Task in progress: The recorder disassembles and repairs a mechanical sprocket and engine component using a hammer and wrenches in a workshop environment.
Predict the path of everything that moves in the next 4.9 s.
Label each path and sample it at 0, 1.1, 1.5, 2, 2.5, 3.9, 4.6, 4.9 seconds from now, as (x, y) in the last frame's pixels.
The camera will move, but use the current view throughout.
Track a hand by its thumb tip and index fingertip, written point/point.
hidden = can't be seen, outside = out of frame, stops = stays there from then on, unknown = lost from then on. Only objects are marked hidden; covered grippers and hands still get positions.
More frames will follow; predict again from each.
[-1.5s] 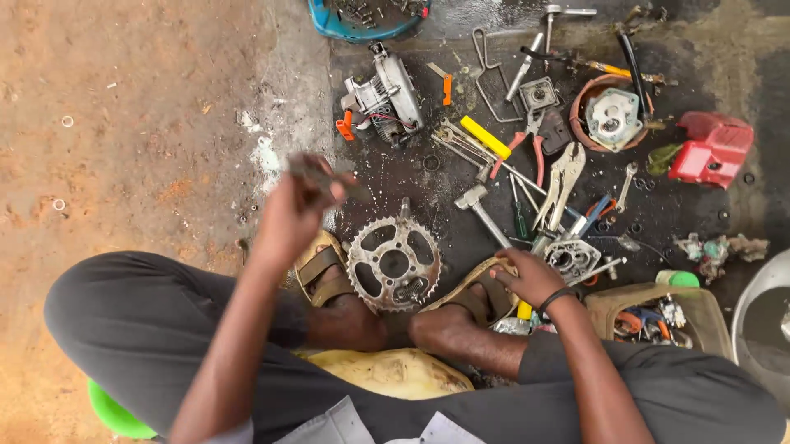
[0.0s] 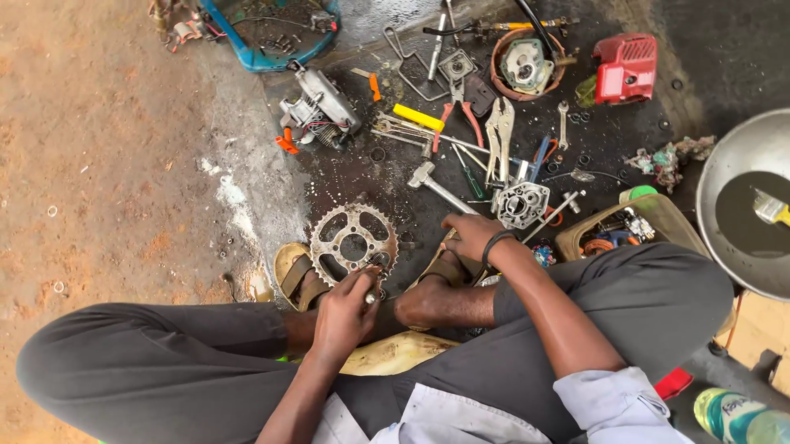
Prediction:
steel hammer: (447, 195) (430, 175) (456, 236) (604, 302) (487, 229) (423, 271) (417, 273) (419, 281)
metal punch rod: (372, 296) (379, 279) (398, 275) (399, 264) (386, 251) (381, 278) (386, 274) (386, 266)
left hand: (374, 298)/(378, 274) (370, 291)/(379, 269) (381, 292)/(388, 265) (381, 289)/(386, 260) (379, 284)/(380, 248) (366, 297)/(380, 264) (372, 285)/(378, 261) (368, 287)/(376, 253)
right hand: (445, 245)/(447, 226) (435, 184)/(449, 183) (450, 260)/(460, 262) (505, 285)/(509, 266) (479, 264)/(490, 278) (419, 290)/(428, 272) (412, 290)/(424, 260) (417, 296)/(423, 269)

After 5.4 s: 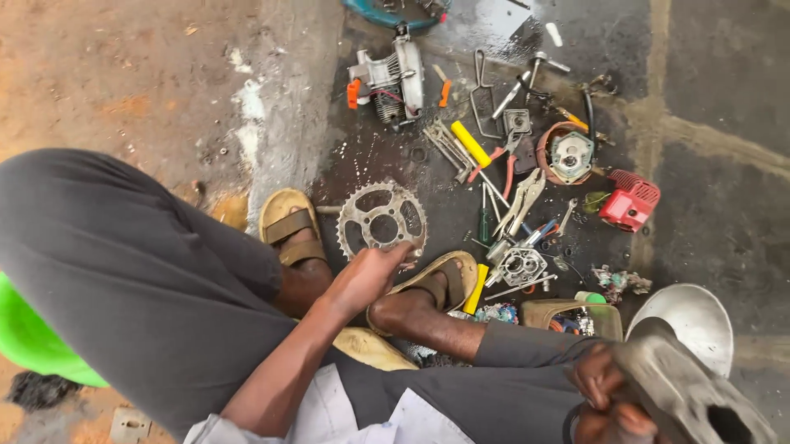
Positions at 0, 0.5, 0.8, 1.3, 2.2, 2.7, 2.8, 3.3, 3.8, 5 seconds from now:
steel hammer: (685, 395) (499, 283) (458, 289) (466, 292) (646, 343) (526, 292) (515, 287) (467, 290) (473, 287) (462, 263)
metal punch rod: (412, 254) (429, 278) (420, 270) hidden hidden (417, 237) (425, 247) (426, 247) (429, 264) (427, 252)
left hand: (394, 270)/(419, 240) (404, 280)/(421, 269) (395, 277)/(422, 256) (392, 275)/(423, 252) (398, 259)/(401, 254) (401, 251)/(418, 231) (402, 253)/(424, 229) (395, 259)/(424, 234) (402, 260)/(429, 243) (396, 261)/(428, 236)
right hand: (555, 351)/(585, 334) (484, 302)/(489, 287) (458, 308)/(465, 293) (472, 315)/(476, 308) (577, 342)/(552, 339) (510, 307)/(498, 320) (500, 305)/(489, 320) (458, 306)/(460, 295) (461, 303)/(465, 291) (459, 287)/(464, 287)

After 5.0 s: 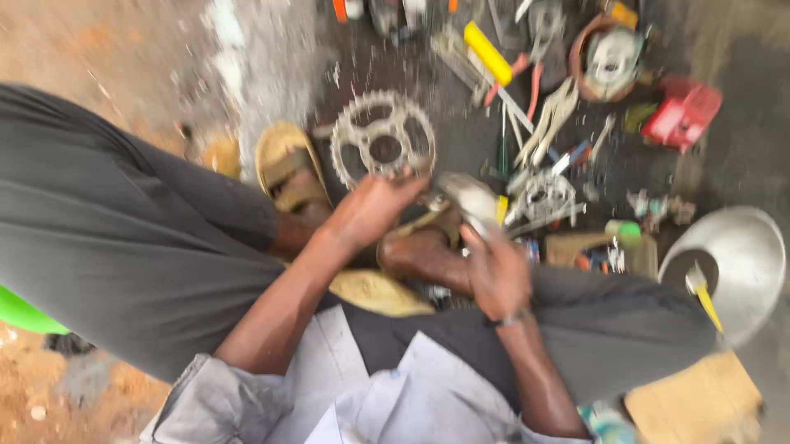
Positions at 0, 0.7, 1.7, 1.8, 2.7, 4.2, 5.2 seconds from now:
steel hammer: (472, 207) (484, 217) (506, 219) (590, 204) (460, 162) (608, 125) (517, 191)
metal punch rod: (431, 197) (436, 194) (417, 215) (407, 172) (416, 164) (405, 137) (457, 238)
left hand: (397, 210)/(431, 179) (403, 206)/(432, 176) (398, 218)/(426, 194) (394, 210)/(418, 185) (395, 190)/(407, 170) (394, 183)/(396, 162) (443, 253)/(446, 236)
right hand: (469, 234)/(475, 233) (486, 239)/(479, 240) (504, 240)/(494, 243) (549, 245)/(527, 252) (465, 188)/(472, 194) (582, 149)/(560, 175) (514, 201)/(522, 221)

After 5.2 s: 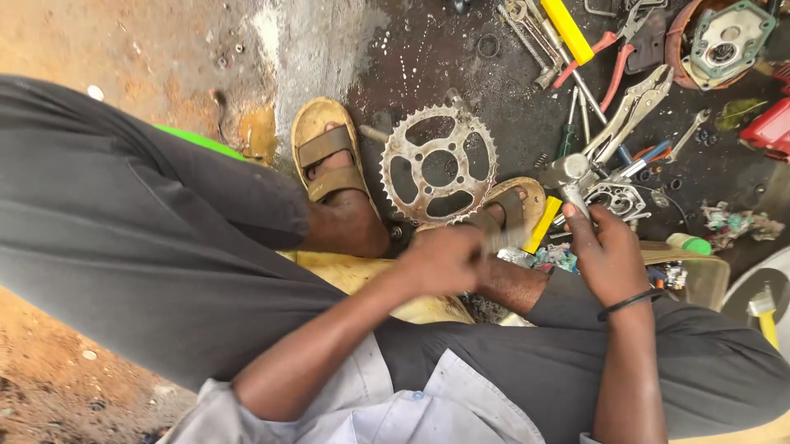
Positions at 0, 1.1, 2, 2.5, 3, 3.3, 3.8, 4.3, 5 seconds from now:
steel hammer: (574, 195) (545, 236) (544, 238) (542, 244) (541, 242) (537, 244) (531, 241) (530, 241) (572, 239)
metal punch rod: (496, 243) hidden (486, 317) (477, 222) (452, 161) (486, 149) (488, 174) (493, 187) (539, 209)
left hand: (479, 259)/(484, 238) (417, 244)/(413, 243) (446, 289)/(451, 269) (441, 218)/(449, 212) (478, 181)/(463, 182) (506, 163)/(495, 182) (514, 178)/(494, 205) (524, 190)/(511, 211) (538, 220)/(537, 201)
right hand: (569, 208)/(575, 228) (533, 239)/(552, 247) (535, 246)/(556, 252) (535, 253)/(550, 251) (534, 252)/(550, 251) (531, 254)/(547, 250) (527, 253)/(542, 248) (525, 252)/(539, 247) (563, 250)/(570, 235)

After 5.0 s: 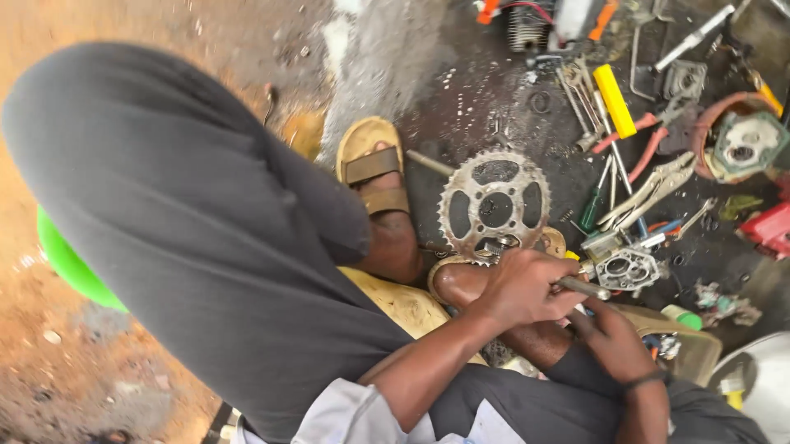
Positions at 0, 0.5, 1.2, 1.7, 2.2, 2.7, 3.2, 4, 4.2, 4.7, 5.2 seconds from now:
steel hammer: (580, 311) (743, 336) outside outside (608, 325) (598, 316) (594, 313) (637, 268) (701, 278) outside (607, 282)
metal punch rod: (583, 287) (585, 276) (582, 269) (544, 253) (538, 203) (557, 215) (547, 245) (547, 236) (543, 238) (526, 233) (541, 221)
left hand: (581, 298)/(581, 279) (579, 285)/(576, 270) (572, 277)/(566, 266) (553, 255)/(551, 252) (560, 220)/(547, 237) (574, 225)/(545, 252) (561, 257)/(541, 273) (554, 248)/(563, 251) (554, 244)/(556, 253) (548, 230)/(546, 238) (553, 231)/(557, 244)
right hand: (572, 320)/(577, 306) (712, 371)/(701, 374) (773, 392)/(742, 379) outside/(756, 385) (601, 329)/(587, 342) (588, 320)/(578, 335) (583, 319)/(576, 331) (650, 319)/(653, 307) (748, 313)/(720, 295) outside (603, 301)/(596, 303)

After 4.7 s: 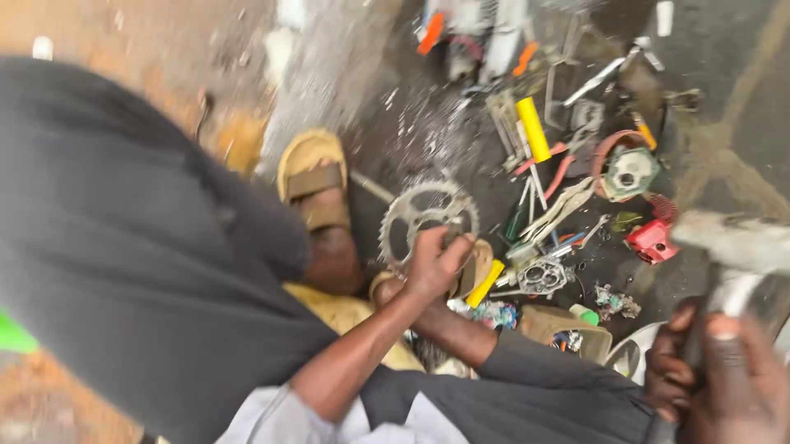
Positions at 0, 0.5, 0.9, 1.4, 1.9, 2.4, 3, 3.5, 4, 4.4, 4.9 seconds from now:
steel hammer: (731, 290) (520, 279) (508, 286) (483, 264) (469, 269) (460, 265) (494, 262) (589, 273) (562, 272) (579, 278) (567, 278)
metal punch rod: (452, 237) (464, 225) (463, 218) (436, 172) (431, 165) (437, 156) (466, 164) (489, 238) (477, 254) (484, 257) (500, 253)
left hand: (470, 234)/(469, 241) (474, 235)/(478, 246) (475, 229)/(470, 244) (453, 186)/(455, 196) (451, 169)/(450, 187) (459, 156)/(460, 179) (497, 175)/(490, 196) (495, 253)/(491, 258) (495, 261)/(473, 269) (509, 259)/(484, 269) (505, 259)/(506, 263)
right hand: (709, 315)/(674, 323) (517, 297)/(512, 299) (495, 302)/(497, 302) (447, 289)/(475, 278) (442, 285)/(460, 264) (453, 273)/(462, 260) (481, 277)/(499, 265) (550, 281)/(565, 285) (531, 285)/(547, 285) (562, 298)/(564, 298) (590, 317)/(585, 311)

